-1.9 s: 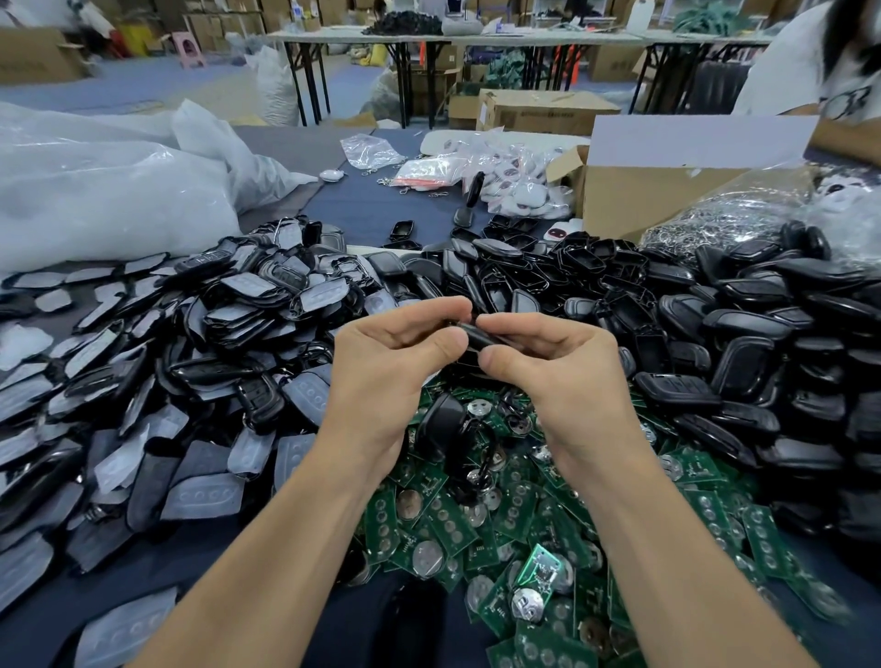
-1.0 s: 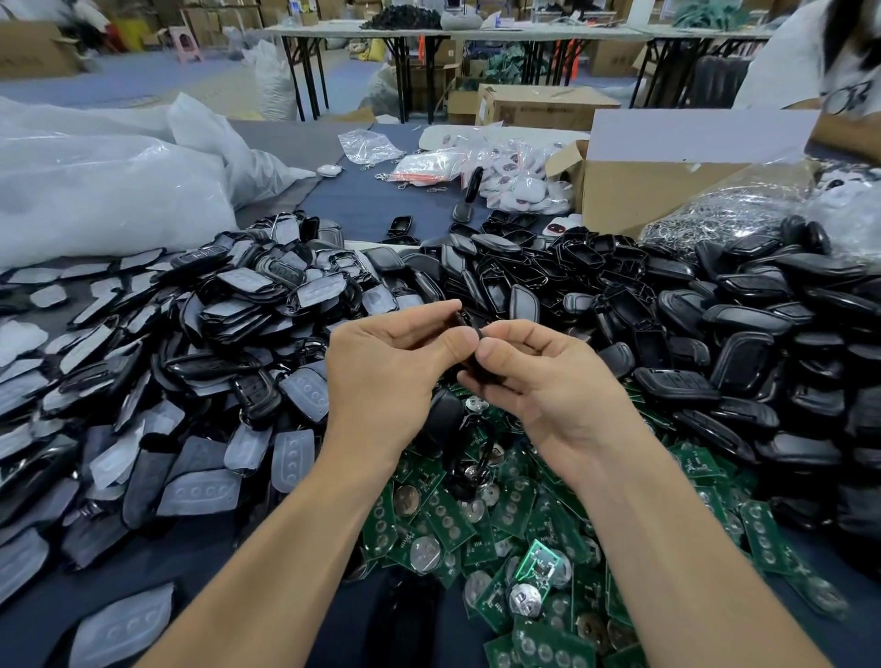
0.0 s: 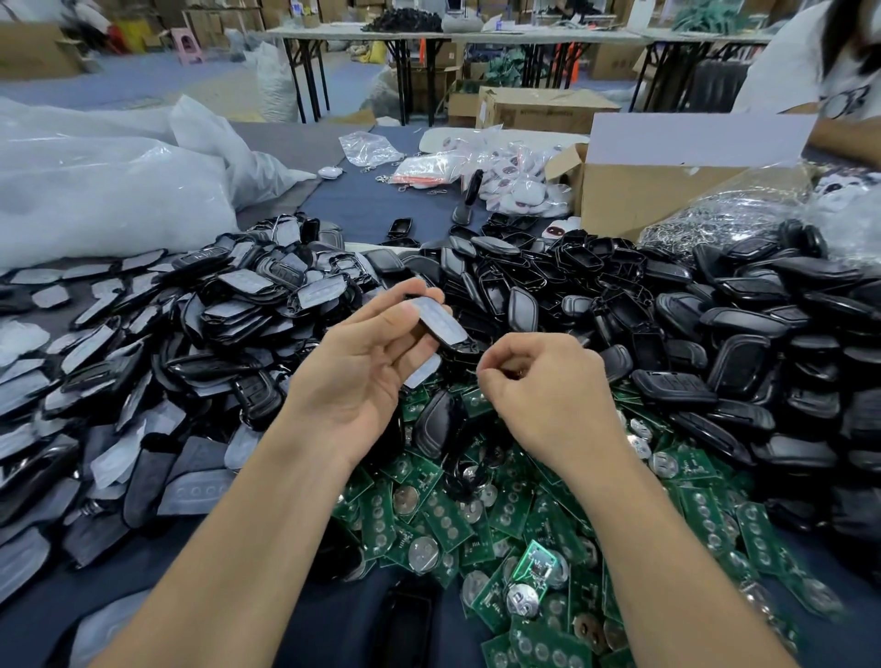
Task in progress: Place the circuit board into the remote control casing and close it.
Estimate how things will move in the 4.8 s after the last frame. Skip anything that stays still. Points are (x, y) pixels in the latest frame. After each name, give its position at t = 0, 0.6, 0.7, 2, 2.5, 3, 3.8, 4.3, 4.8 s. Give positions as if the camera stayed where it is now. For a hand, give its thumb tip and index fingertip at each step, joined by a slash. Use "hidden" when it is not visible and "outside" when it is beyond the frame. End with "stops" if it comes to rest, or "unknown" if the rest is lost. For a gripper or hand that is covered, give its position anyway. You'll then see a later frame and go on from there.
black remote cover with gray button pad: (438, 321) (511, 320) (516, 317) (462, 347) (457, 342) (465, 345) (474, 353) (472, 350) (485, 353)
black remote casing with circuit board: (476, 402) (476, 402) (476, 402) (429, 340) (432, 340) (442, 350) (429, 347) (425, 353) (419, 351)
left hand: (415, 311)/(428, 286) (460, 340)/(464, 314) (488, 368)/(492, 338) (454, 341)/(456, 312) (448, 340)/(458, 307) (462, 352)/(464, 309) (462, 352)/(466, 334) (469, 349)/(450, 323) (449, 333)/(458, 321)
right hand: (487, 369)/(478, 381) (509, 329)/(516, 330) (519, 323)/(532, 324) (463, 355)/(469, 349) (456, 374)/(447, 337) (470, 368)/(452, 337) (482, 364)/(452, 338) (466, 388)/(459, 341) (488, 371)/(472, 347)

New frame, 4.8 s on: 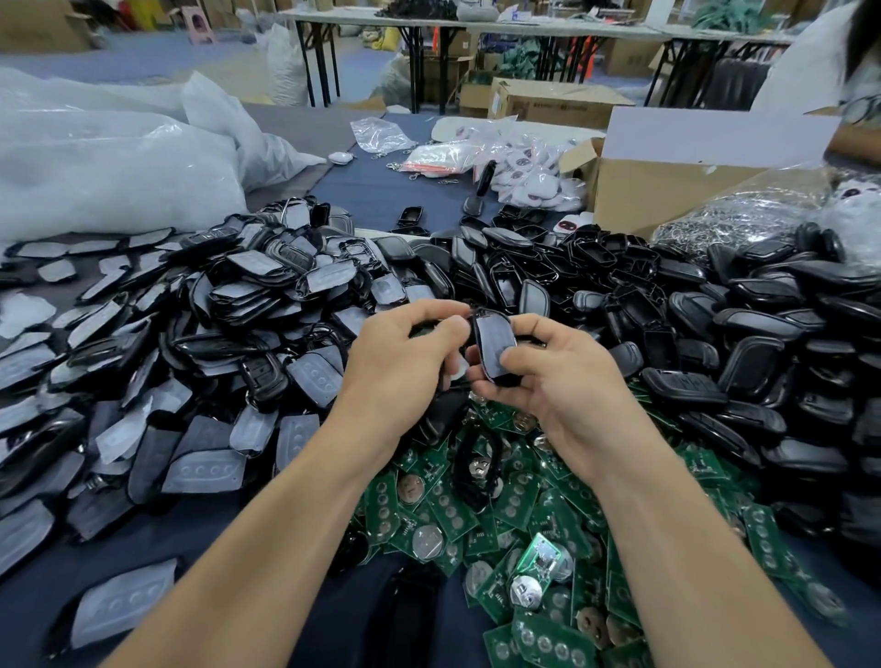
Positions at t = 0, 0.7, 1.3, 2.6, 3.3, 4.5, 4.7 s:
black remote cover with gray button pad: (496, 344) (475, 343) (477, 343) (469, 332) (478, 339) (483, 347) (485, 340)
black remote casing with circuit board: (432, 337) (428, 336) (429, 335) (450, 352) (468, 343) (480, 352) (483, 347)
left hand: (461, 322)/(470, 310) (472, 327)/(456, 322) (472, 321)/(468, 314) (457, 335)/(462, 294) (472, 362)/(474, 307) (461, 330)/(473, 314) (473, 329)/(480, 314)
right hand: (498, 362)/(483, 338) (480, 369)/(473, 352) (482, 359)/(473, 352) (467, 356)/(466, 324) (474, 365)/(474, 325) (490, 344)/(483, 325) (490, 345)/(489, 321)

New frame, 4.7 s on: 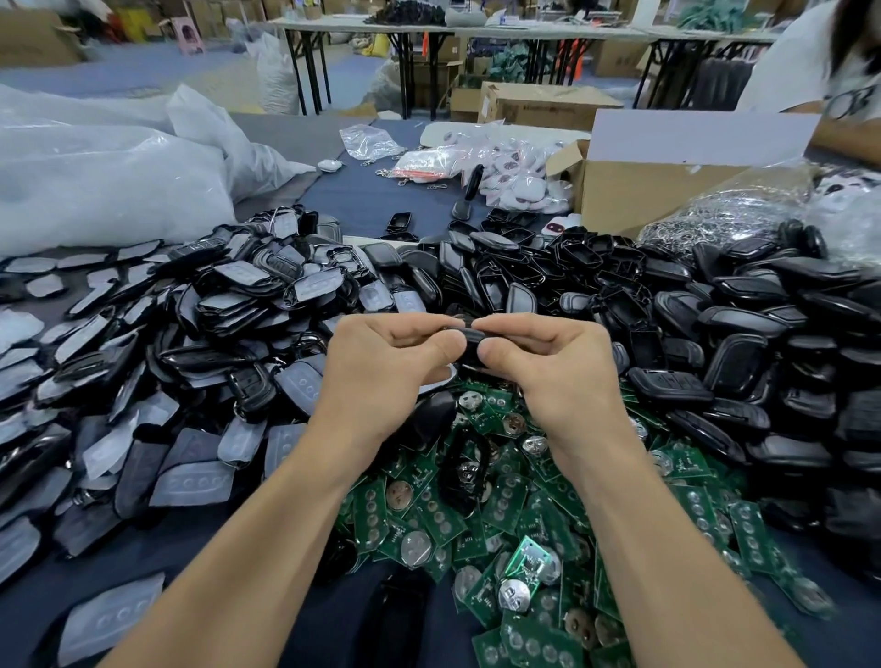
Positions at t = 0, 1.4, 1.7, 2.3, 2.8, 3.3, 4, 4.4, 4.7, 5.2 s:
black remote casing half: hidden (472, 342) (472, 342) (472, 342) (420, 339) (424, 330) (429, 317) (433, 329) (444, 341) (470, 326)
green circuit board with coin battery: hidden hidden hidden hidden hidden hidden (473, 373) (488, 366) (499, 325) (496, 330)
black remote casing half: hidden (488, 357) (475, 362) (484, 381) (489, 377) (498, 343) hidden hidden hidden hidden
left hand: (459, 333)/(465, 319) (402, 297)/(427, 302) (425, 325)/(442, 315) (415, 349)/(436, 307) (398, 338)/(422, 321) (412, 341)/(424, 333) (421, 332)/(425, 298) (420, 324)/(417, 308) (434, 330)/(436, 320) (482, 353)/(472, 301)
right hand: (477, 349)/(474, 326) (522, 331)/(522, 320) (493, 374)/(492, 347) (532, 344)/(506, 303) (473, 384)/(469, 356) (514, 334)/(498, 325) (462, 381)/(484, 391) (479, 375)/(483, 364) (505, 327)/(524, 312) (501, 326)/(515, 319)

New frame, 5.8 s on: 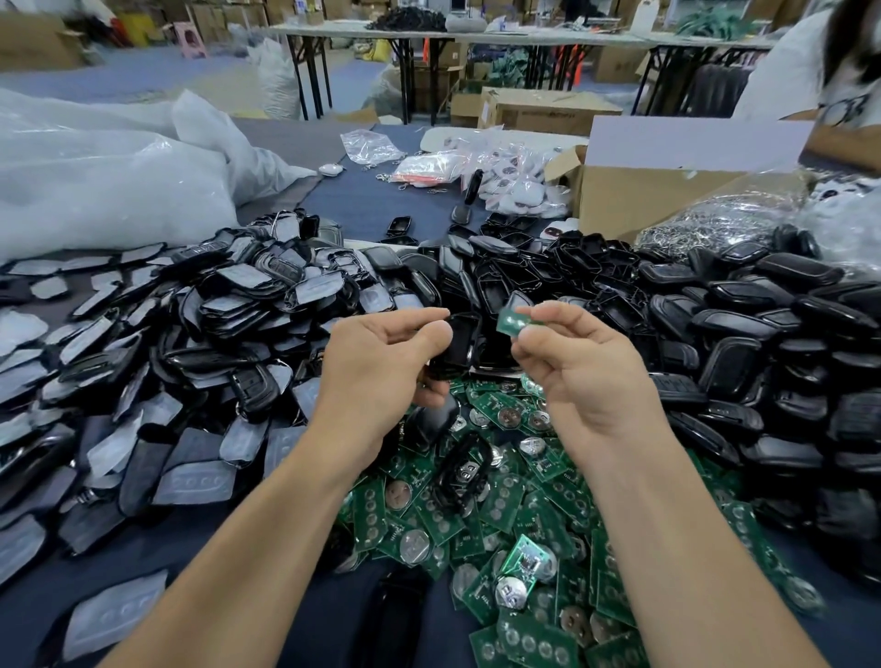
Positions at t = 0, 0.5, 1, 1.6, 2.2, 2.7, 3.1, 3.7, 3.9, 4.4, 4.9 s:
black remote casing half: (456, 344) (462, 351) (463, 355) (467, 341) (480, 341) (477, 330) (517, 311) (508, 318) (503, 325) (485, 337) (460, 388)
green circuit board with coin battery: (516, 324) (480, 353) (478, 357) (481, 348) (485, 343) (480, 325) (520, 308) (511, 315) (504, 322) (488, 335) (460, 388)
black remote cover with gray button pad: (423, 366) (423, 366) (423, 366) (423, 366) (423, 366) (423, 366) (423, 366) (436, 328) (440, 316) (454, 323) (441, 314)
left hand: (445, 326)/(453, 311) (451, 339)/(465, 318) (454, 346)/(471, 319) (460, 360)/(467, 320) (463, 358)/(469, 318) (468, 340)/(485, 331) (385, 320)/(399, 304) (404, 333)/(418, 339) (418, 313)/(427, 292) (438, 324)/(439, 304) (437, 314)/(430, 289)
right hand: (510, 336)/(532, 318) (482, 341)/(485, 322) (475, 338)/(482, 320) (470, 335)/(482, 324) (475, 332)/(481, 320) (483, 336)/(454, 305) (526, 314)/(500, 287) (520, 323)/(492, 294) (511, 330)/(487, 298) (489, 346)/(471, 318) (479, 377)/(457, 335)

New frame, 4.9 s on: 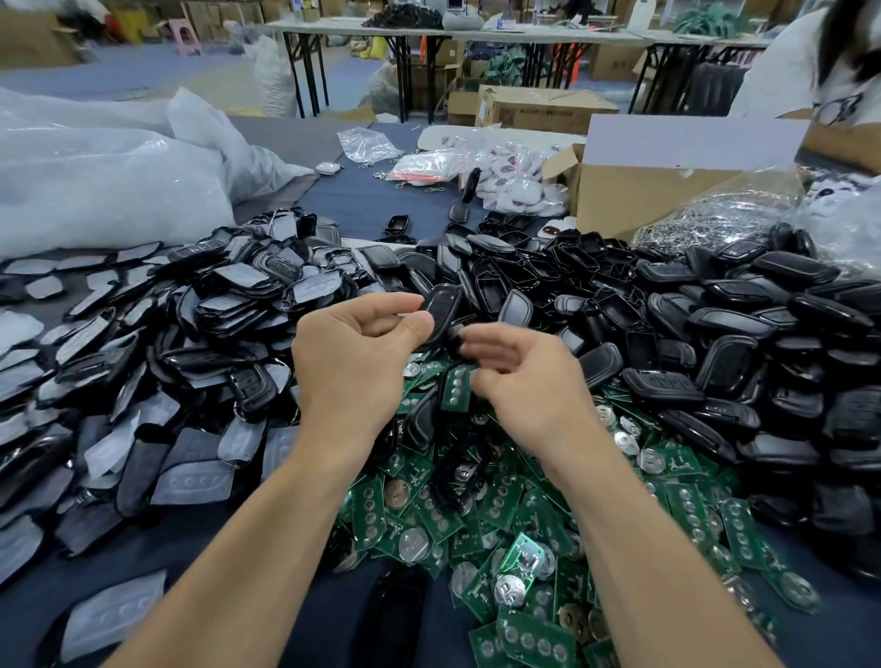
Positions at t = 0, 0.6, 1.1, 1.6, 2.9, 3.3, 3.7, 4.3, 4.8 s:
black remote casing half: (457, 387) (470, 390) (482, 392) (461, 352) (475, 332) (461, 339) (465, 340) (463, 354) (465, 353)
green circuit board with coin battery: (457, 387) (471, 390) (483, 392) (468, 357) hidden hidden hidden hidden hidden
black remote cover with gray button pad: (438, 314) (475, 323) (518, 319) (522, 319) (484, 326) (467, 335) (471, 337) (464, 349) (465, 348)
left hand: (434, 314)/(427, 289) (461, 345)/(474, 321) (477, 354)/(471, 363) (463, 353)/(458, 357) (453, 357)/(473, 326) (461, 362)/(464, 307) (466, 362)/(471, 310) (441, 328)/(453, 316) (436, 336)/(458, 322)
right hand: (476, 376)/(454, 334) (462, 338)/(455, 335) (523, 306)/(500, 307) (516, 332)/(507, 306) (462, 361)/(476, 317) (446, 368)/(458, 323) (453, 377)/(465, 332) (459, 367)/(455, 300) (472, 372)/(459, 310)

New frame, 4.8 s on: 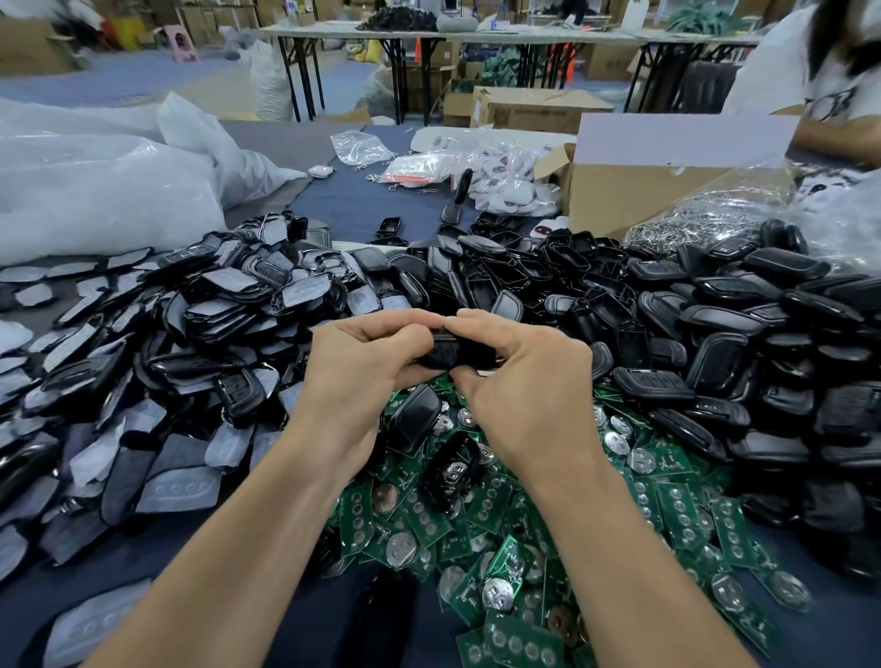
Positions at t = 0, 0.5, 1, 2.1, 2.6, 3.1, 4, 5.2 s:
black remote casing half: (454, 354) (460, 351) (463, 339) (457, 354) (452, 357) (451, 358) (447, 342) (430, 351)
black remote cover with gray button pad: (454, 348) (461, 347) (460, 334) (457, 348) (452, 350) (451, 352) (446, 335) (434, 348)
left hand: (425, 337)/(447, 323) (434, 326)/(454, 311) (444, 354)/(448, 303) (436, 327)/(447, 321) (433, 331)/(444, 325) (442, 342)/(449, 329) (448, 339)/(454, 312) (409, 289)/(447, 331)
right hand: (462, 372)/(448, 311) (460, 369)/(451, 309) (462, 355)/(462, 301) (453, 366)/(438, 310) (466, 341)/(453, 332) (458, 344)/(449, 329) (458, 352)/(453, 323) (442, 366)/(434, 348)

